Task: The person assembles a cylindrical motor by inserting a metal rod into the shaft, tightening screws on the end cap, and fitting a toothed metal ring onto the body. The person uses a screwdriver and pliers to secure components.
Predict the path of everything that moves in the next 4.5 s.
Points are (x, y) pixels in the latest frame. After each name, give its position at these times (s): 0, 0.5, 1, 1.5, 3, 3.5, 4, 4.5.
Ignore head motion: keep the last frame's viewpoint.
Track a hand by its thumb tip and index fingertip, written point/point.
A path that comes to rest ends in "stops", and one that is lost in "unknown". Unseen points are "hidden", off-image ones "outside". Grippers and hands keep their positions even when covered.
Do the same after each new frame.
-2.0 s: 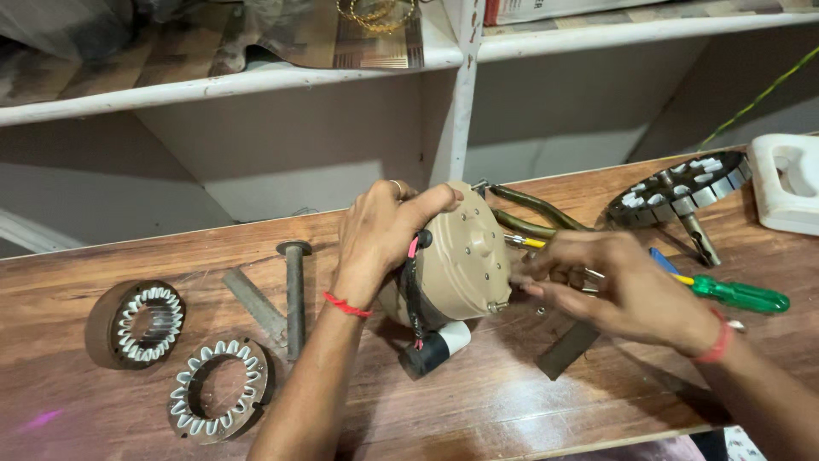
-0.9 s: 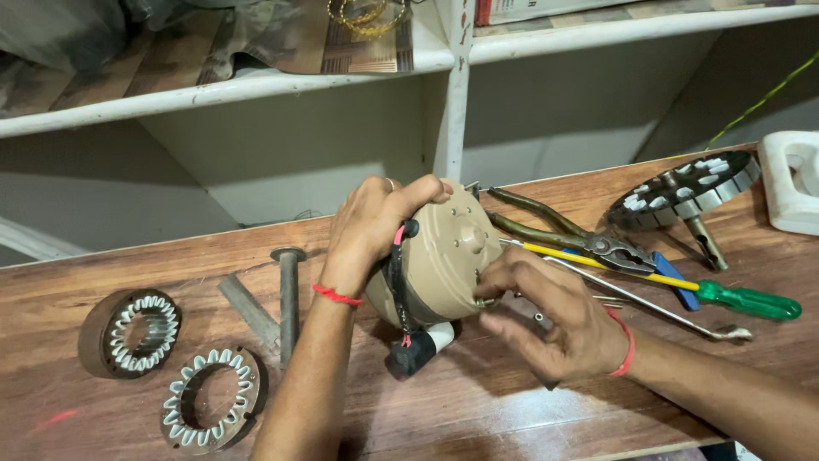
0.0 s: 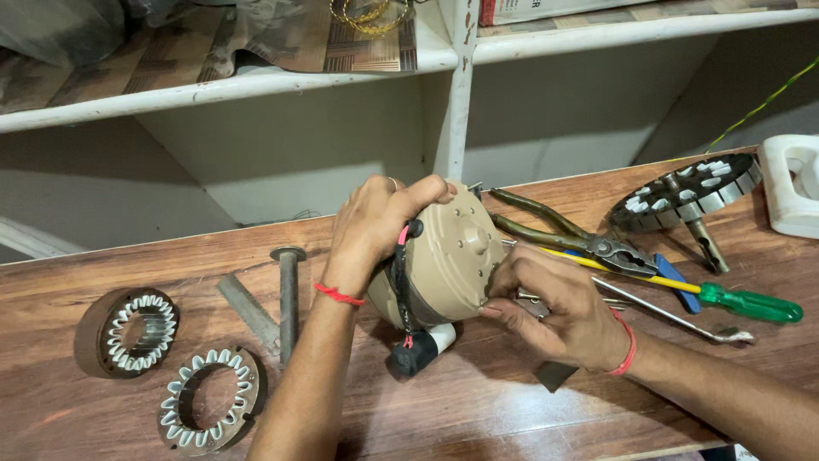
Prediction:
beige cylindrical motor with capacitor: (434, 259) (433, 259) (433, 259) (432, 259) (436, 240) stops
left hand: (445, 186)/(420, 221) (445, 187)/(422, 221) (447, 189)/(417, 228) (444, 188)/(419, 225) (483, 281)/(381, 200) (475, 274)/(373, 201) (482, 283)/(384, 201) (481, 279)/(381, 201)
right hand: (486, 311)/(497, 295) (486, 317)/(490, 294) (497, 322)/(495, 306) (502, 335)/(500, 300) (490, 304)/(497, 289) (485, 311)/(490, 287) (489, 312)/(494, 292) (499, 312)/(496, 298)

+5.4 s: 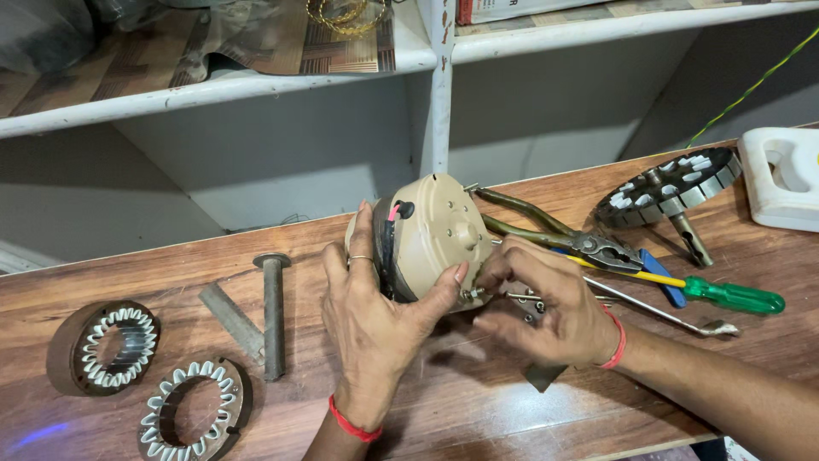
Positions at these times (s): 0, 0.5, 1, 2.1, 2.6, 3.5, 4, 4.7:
right hand: (483, 322)/(490, 290) (476, 316)/(478, 277) (471, 311)/(480, 289) (492, 318)/(488, 286) (480, 314)/(482, 284) (485, 314)/(481, 277) (490, 318)/(480, 278) (482, 306)/(484, 284)

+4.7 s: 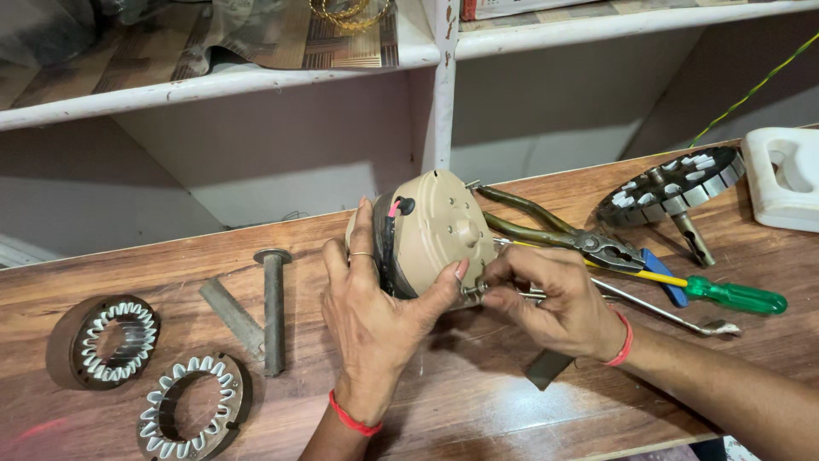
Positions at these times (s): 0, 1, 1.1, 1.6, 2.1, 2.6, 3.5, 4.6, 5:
beige cylindrical motor with capacitor: (422, 239) (422, 242) (422, 240) (422, 239) (423, 239) (425, 241) (434, 222) (449, 238) (462, 263)
small metal nut: (484, 288) (502, 258) (516, 282) hidden hidden hidden hidden hidden hidden
left hand: (462, 272)/(362, 203) (456, 272)/(357, 207) (455, 270)/(356, 206) (455, 270)/(356, 207) (472, 278)/(369, 200) (474, 280)/(377, 195) (476, 257)/(408, 170) (505, 293)/(435, 186) (389, 229)/(393, 179)
right hand: (483, 303)/(485, 281) (517, 265)/(509, 248) (521, 298)/(514, 284) (527, 299)/(519, 287) (478, 315)/(480, 289) (486, 318)/(490, 302) (489, 292)/(498, 283) (537, 239)/(537, 225) (538, 232)/(543, 231)

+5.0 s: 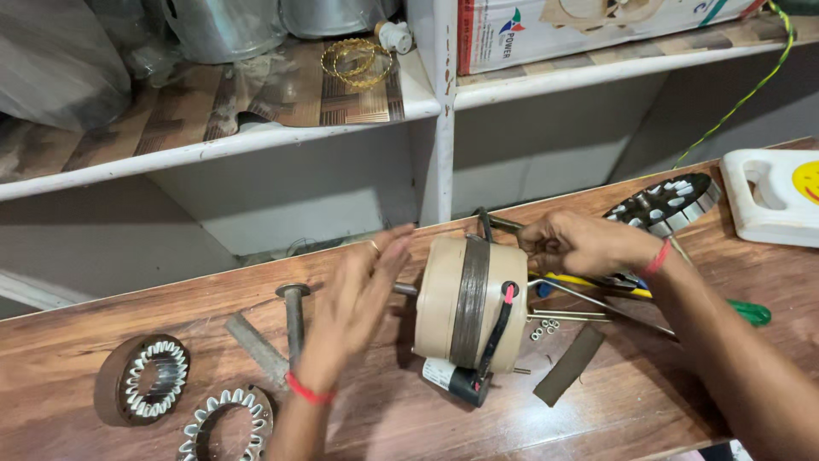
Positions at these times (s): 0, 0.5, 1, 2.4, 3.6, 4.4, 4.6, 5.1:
beige cylindrical motor with capacitor: (470, 305) (470, 318) (467, 320) (464, 321) (467, 322) (478, 331) (478, 331) (471, 314)
long thin metal bolt: hidden (421, 257) (420, 255) (404, 259) (390, 258) (495, 273) (506, 282) (578, 300)
left hand: (401, 274)/(405, 233) (418, 265)/(425, 263) (415, 255)/(412, 262) (386, 246)/(390, 268) (360, 241)/(363, 267) (465, 276)/(455, 283) (484, 280)/(467, 274) (485, 256)/(468, 247)
right hand: (537, 266)/(542, 265) (522, 271)/(531, 272) (521, 273)/(530, 277) (515, 291)/(518, 281) (519, 288)/(505, 267) (515, 287)/(505, 263) (532, 286)/(531, 281) (576, 303)/(576, 300)

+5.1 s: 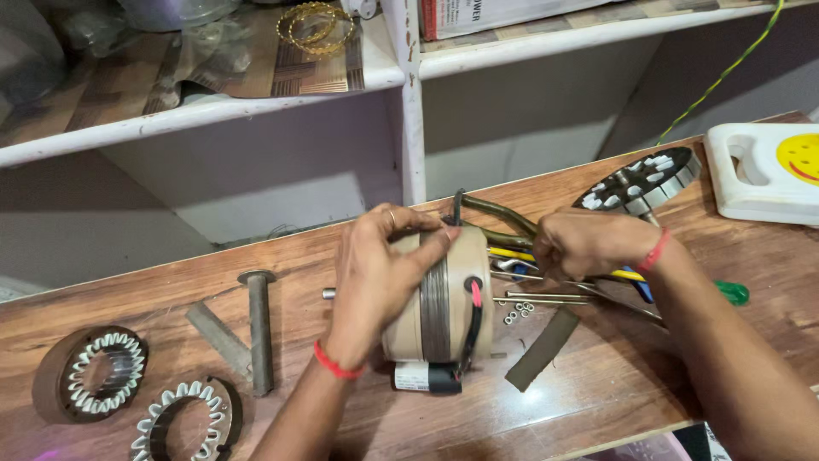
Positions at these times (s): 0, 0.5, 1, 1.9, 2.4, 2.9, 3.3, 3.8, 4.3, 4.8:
beige cylindrical motor with capacitor: (435, 297) (426, 277) (438, 282) (435, 279) stops
long thin metal bolt: (553, 280) hidden hidden hidden hidden hidden hidden hidden hidden (509, 287)
long thin metal bolt: (498, 355) (367, 330) (380, 340) (363, 333) (355, 323) (372, 335) (363, 328) (376, 305) (461, 303) (542, 264)
left hand: (449, 235)/(432, 226) (413, 185)/(400, 193) (386, 214)/(370, 242) (328, 338)/(327, 333) (335, 326)/(337, 330) (362, 342)/(370, 327) (333, 340)/(337, 328) (345, 329)/(347, 333) (459, 318)/(445, 294) (501, 318)/(427, 226)
right hand: (551, 283)/(551, 280) (491, 324)/(523, 276) (461, 352)/(434, 251) (457, 342)/(434, 248) (457, 338)/(433, 241) (460, 334)/(431, 218) (457, 331)/(432, 214) (459, 335)/(439, 199) (512, 312)/(482, 290) (560, 273)/(555, 261)

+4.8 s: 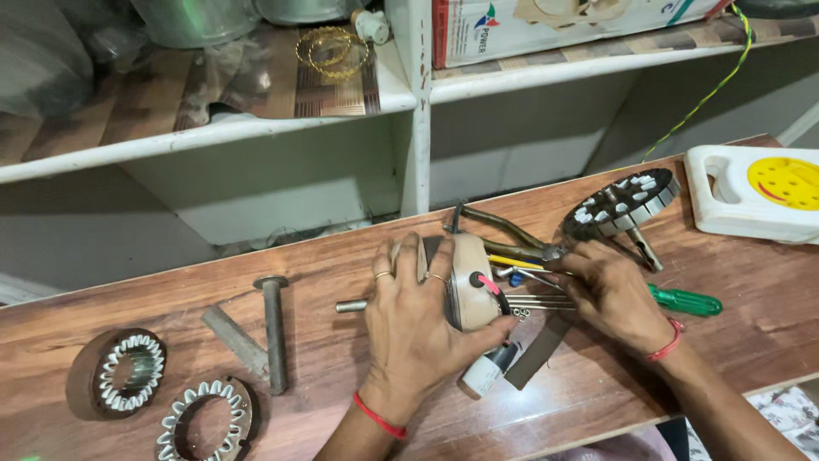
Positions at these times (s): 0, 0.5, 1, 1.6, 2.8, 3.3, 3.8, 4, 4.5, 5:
beige cylindrical motor with capacitor: (448, 284) (425, 294) (421, 278) (440, 276) (440, 277) (440, 278) (443, 278) (441, 277) (444, 278) (467, 312)
long thin metal bolt: (544, 271) (509, 299) hidden hidden hidden hidden hidden hidden hidden hidden
left hand: (510, 321)/(444, 238) (453, 312)/(417, 233) (435, 276)/(407, 210) (428, 351)/(413, 195) (422, 338)/(411, 212) (420, 338)/(407, 205) (422, 339)/(400, 200) (406, 362)/(380, 208) (420, 350)/(406, 218) (440, 354)/(498, 244)
right hand: (560, 280)/(556, 269) (489, 328)/(496, 270) (445, 361)/(466, 204) (462, 333)/(463, 210) (470, 325)/(457, 210) (472, 327)/(457, 210) (472, 326)/(458, 207) (474, 325)/(460, 199) (489, 311)/(460, 199) (518, 360)/(496, 270)

